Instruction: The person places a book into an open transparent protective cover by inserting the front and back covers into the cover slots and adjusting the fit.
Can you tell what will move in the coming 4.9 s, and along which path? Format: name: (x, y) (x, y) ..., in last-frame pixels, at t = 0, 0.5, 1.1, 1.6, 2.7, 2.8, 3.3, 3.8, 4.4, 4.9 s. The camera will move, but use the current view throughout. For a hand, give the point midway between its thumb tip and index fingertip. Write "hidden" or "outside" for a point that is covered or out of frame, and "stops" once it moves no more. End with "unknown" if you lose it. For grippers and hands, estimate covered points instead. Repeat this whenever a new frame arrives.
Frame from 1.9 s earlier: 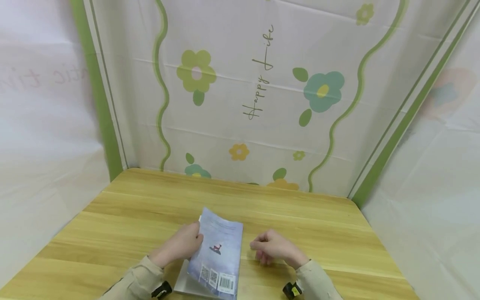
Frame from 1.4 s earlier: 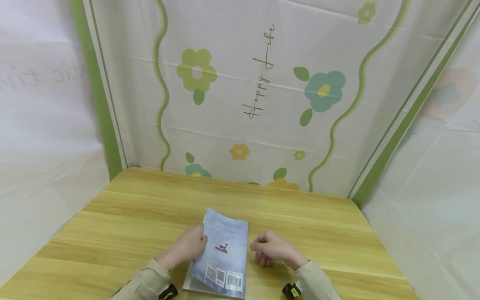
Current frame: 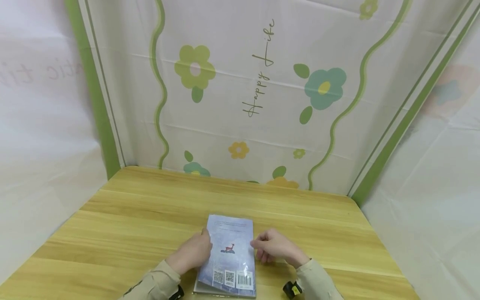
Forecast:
left hand: (206, 238) (206, 240) (206, 240) (209, 243) (198, 225) (196, 226) (189, 222) (195, 222) (198, 226) (198, 226)
right hand: (252, 251) (252, 252) (252, 252) (253, 252) (278, 228) (278, 228) (274, 231) (274, 233) (272, 233) (268, 232)

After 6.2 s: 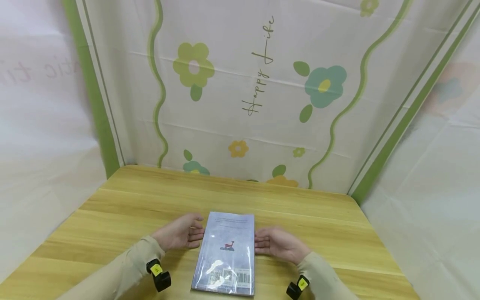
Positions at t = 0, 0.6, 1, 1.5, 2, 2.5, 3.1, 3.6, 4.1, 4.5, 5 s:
left hand: (200, 225) (208, 228) (215, 228) (212, 234) (212, 232) (212, 228) (214, 228) (215, 228) stops
right hand: (254, 239) (251, 247) (251, 246) (251, 244) (253, 243) (256, 241) (256, 241) (254, 235) (254, 235) (255, 233) (255, 229)

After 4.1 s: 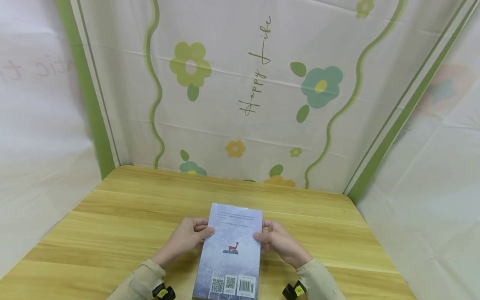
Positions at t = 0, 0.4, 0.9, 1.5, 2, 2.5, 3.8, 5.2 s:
blue deer book in transparent cover: (231, 252) (231, 252) (232, 250) (234, 233) (233, 223) (228, 217) (221, 209) (232, 207)
left hand: (213, 228) (213, 227) (215, 226) (217, 225) (224, 231) (227, 233) (211, 227) (216, 222)
right hand: (252, 235) (252, 233) (253, 229) (256, 220) (253, 217) (250, 215) (240, 214) (244, 206)

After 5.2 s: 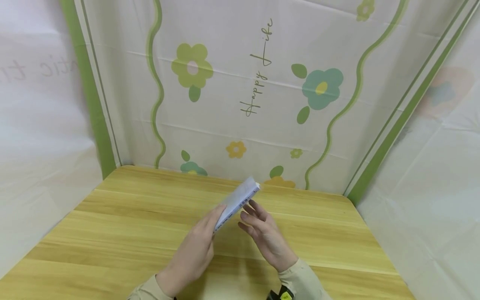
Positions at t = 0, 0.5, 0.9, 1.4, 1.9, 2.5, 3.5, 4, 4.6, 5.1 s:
blue deer book in transparent cover: (233, 207) (234, 206) (230, 207) (228, 209) (229, 209) (229, 210) (234, 215) stops
right hand: (245, 206) (241, 209) (242, 210) (242, 211) (244, 207) (244, 212) (248, 216) (249, 217) stops

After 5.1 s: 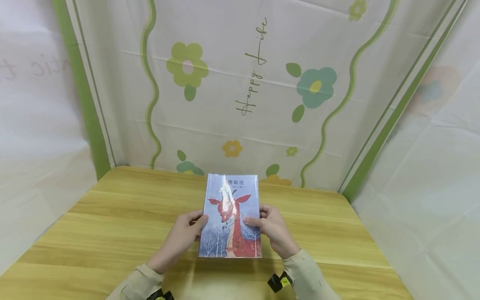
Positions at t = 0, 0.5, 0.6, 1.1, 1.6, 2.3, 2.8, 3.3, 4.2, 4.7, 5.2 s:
blue deer book in transparent cover: (231, 216) (230, 216) (230, 217) (229, 220) (229, 221) (228, 225) (227, 228) (226, 230) stops
left hand: (205, 223) (203, 224) (203, 224) (205, 220) (204, 222) (204, 226) (204, 226) (205, 229) (206, 233) (205, 230) (205, 229)
right hand: (246, 218) (245, 219) (244, 220) (246, 223) (246, 225) (245, 231) (244, 232) (242, 236) (242, 237) stops

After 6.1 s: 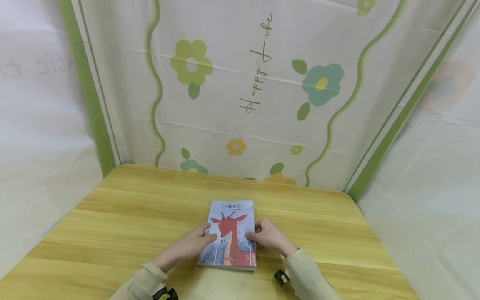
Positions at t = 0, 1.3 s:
left hand: (212, 231) (204, 225)
right hand: (247, 239) (256, 226)

